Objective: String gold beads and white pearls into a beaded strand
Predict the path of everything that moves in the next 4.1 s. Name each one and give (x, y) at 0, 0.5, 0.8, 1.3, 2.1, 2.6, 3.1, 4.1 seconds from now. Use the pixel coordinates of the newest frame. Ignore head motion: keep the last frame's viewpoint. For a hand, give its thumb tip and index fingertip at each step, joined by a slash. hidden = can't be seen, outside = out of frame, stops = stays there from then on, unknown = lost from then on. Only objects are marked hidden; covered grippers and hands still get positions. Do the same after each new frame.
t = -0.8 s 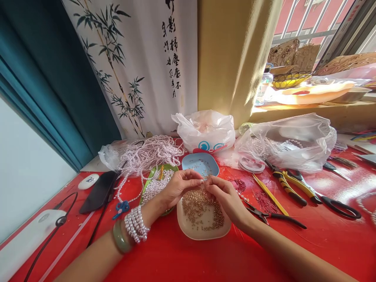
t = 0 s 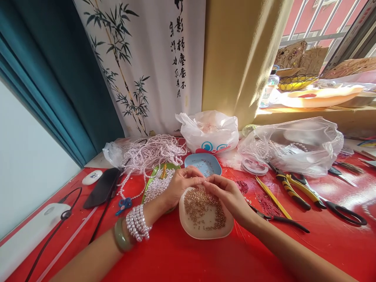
pearl and gold bead strand: (247, 201) (235, 205) (234, 190) (232, 204) (234, 201) (235, 194) hidden hidden
left hand: (205, 180)/(203, 181) (186, 158)/(184, 159) (187, 160)/(184, 161) (196, 168)/(195, 168) (210, 201)/(212, 203) (214, 208)/(215, 210) (204, 176)/(204, 176) (204, 177)/(202, 175)
right hand: (205, 183)/(203, 188) (220, 179)/(220, 187) (221, 177)/(220, 186) (206, 182)/(199, 178) (228, 162)/(224, 165) (217, 167)/(214, 167) (215, 181)/(215, 188) (216, 186)/(218, 191)

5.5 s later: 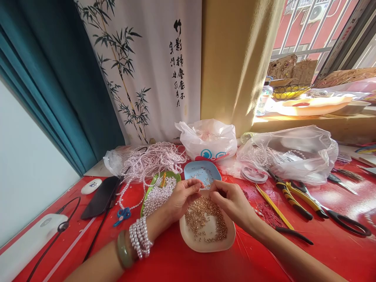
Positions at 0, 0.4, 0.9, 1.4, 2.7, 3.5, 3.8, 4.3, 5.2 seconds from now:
pearl and gold bead strand: hidden hidden (258, 212) (258, 213) (254, 209) (250, 208) stops
left hand: (202, 186)/(201, 184) (203, 186)/(201, 184) (203, 186)/(202, 184) (203, 186)/(201, 185) (198, 198)/(198, 198) (171, 203)/(175, 203) (171, 205)/(175, 202) (174, 208)/(176, 204) (193, 187)/(193, 185)
right hand: (214, 195)/(217, 201) (214, 195)/(217, 202) (214, 195)/(217, 201) (215, 196)/(217, 201) (210, 184)/(209, 191) (205, 191)/(204, 197) (204, 193)/(203, 199) (203, 193)/(202, 201) (199, 200)/(200, 212)

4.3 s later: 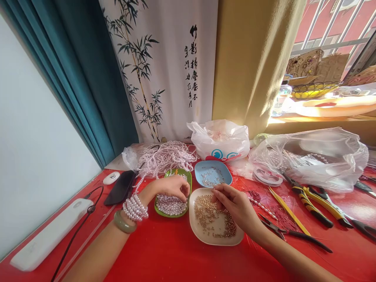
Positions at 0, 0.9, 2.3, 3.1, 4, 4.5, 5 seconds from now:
pearl and gold bead strand: (263, 208) (262, 208) (261, 207) hidden (242, 202) (264, 211) (264, 210)
white pearl: hidden (205, 183) (210, 191) hidden hidden hidden hidden
left hand: (186, 203)/(187, 200) (205, 184)/(204, 182) (211, 194)/(210, 191) (213, 193)/(214, 190) (220, 209)/(219, 211) (213, 185)/(211, 187) (211, 185)/(209, 184)
right hand: (214, 191)/(213, 199) (211, 196)/(212, 208) (211, 195)/(210, 204) (220, 181)/(218, 186) (227, 176)/(226, 181) (220, 197)/(222, 206) (220, 197)/(221, 205)

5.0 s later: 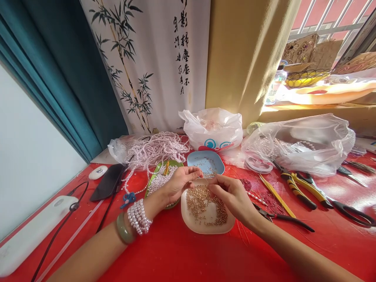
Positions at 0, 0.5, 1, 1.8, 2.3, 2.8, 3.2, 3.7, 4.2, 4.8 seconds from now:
pearl and gold bead strand: (256, 197) (255, 197) (254, 196) (258, 198) (241, 197) (247, 195) (222, 166) (195, 164) (188, 156) (192, 163)
left hand: (204, 175)/(202, 174) (204, 175)/(202, 174) (203, 176)/(201, 172) (204, 173)/(203, 173) (201, 157)/(204, 157) (225, 160)/(225, 161) (203, 144)/(203, 148) (174, 129)/(174, 132) (193, 129)/(194, 135) (199, 135)/(197, 140)
right hand: (212, 187)/(214, 195) (211, 187)/(212, 195) (208, 185)/(210, 193) (207, 184)/(202, 187) (220, 169)/(217, 175) (224, 166)/(220, 173) (223, 168)/(218, 175) (216, 173)/(212, 175) (224, 149)/(218, 149) (195, 114)/(193, 122)

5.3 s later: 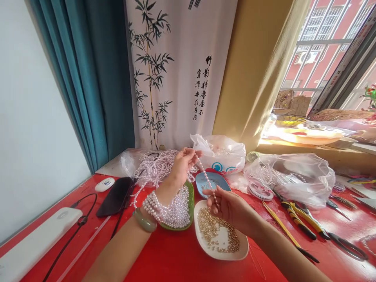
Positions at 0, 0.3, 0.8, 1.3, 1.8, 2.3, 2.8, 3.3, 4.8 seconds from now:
pearl and gold bead strand: (206, 177) (205, 180) (207, 182) (209, 182) (209, 182) (209, 181) (210, 181) (210, 179) (214, 181)
left hand: (196, 151)/(194, 153) (191, 153)/(190, 153) (193, 156)/(191, 155) (195, 157)/(194, 154) (192, 155)/(192, 154) (192, 156)/(192, 154) (192, 155)/(192, 153) (192, 154)/(192, 153) (198, 159)/(198, 158)
right hand: (214, 188)/(205, 193) (214, 189)/(205, 194) (222, 194)/(211, 195) (221, 198)/(214, 203) (222, 201)/(216, 209) (222, 198)/(216, 206) (224, 199)/(218, 208) (225, 200)/(228, 210) (230, 199)/(230, 210)

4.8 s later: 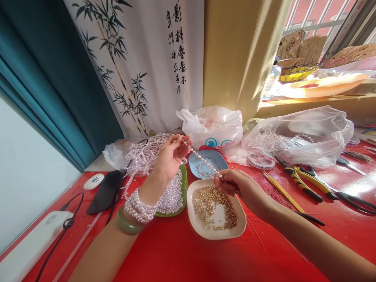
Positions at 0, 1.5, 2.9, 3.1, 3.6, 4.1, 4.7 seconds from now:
pearl and gold bead strand: (203, 160) (230, 179) (200, 161) (198, 161) (200, 159) stops
left hand: (182, 138)/(181, 136) (233, 168)/(229, 170) (182, 137)/(181, 135) (180, 136)/(180, 135) (178, 136)/(177, 135) stops
right hand: (222, 177)/(222, 190) (232, 156)/(227, 163) (214, 172)/(206, 177) (212, 175)/(206, 180) (216, 173)/(206, 179) (218, 177)/(206, 179) (221, 179)/(208, 175)

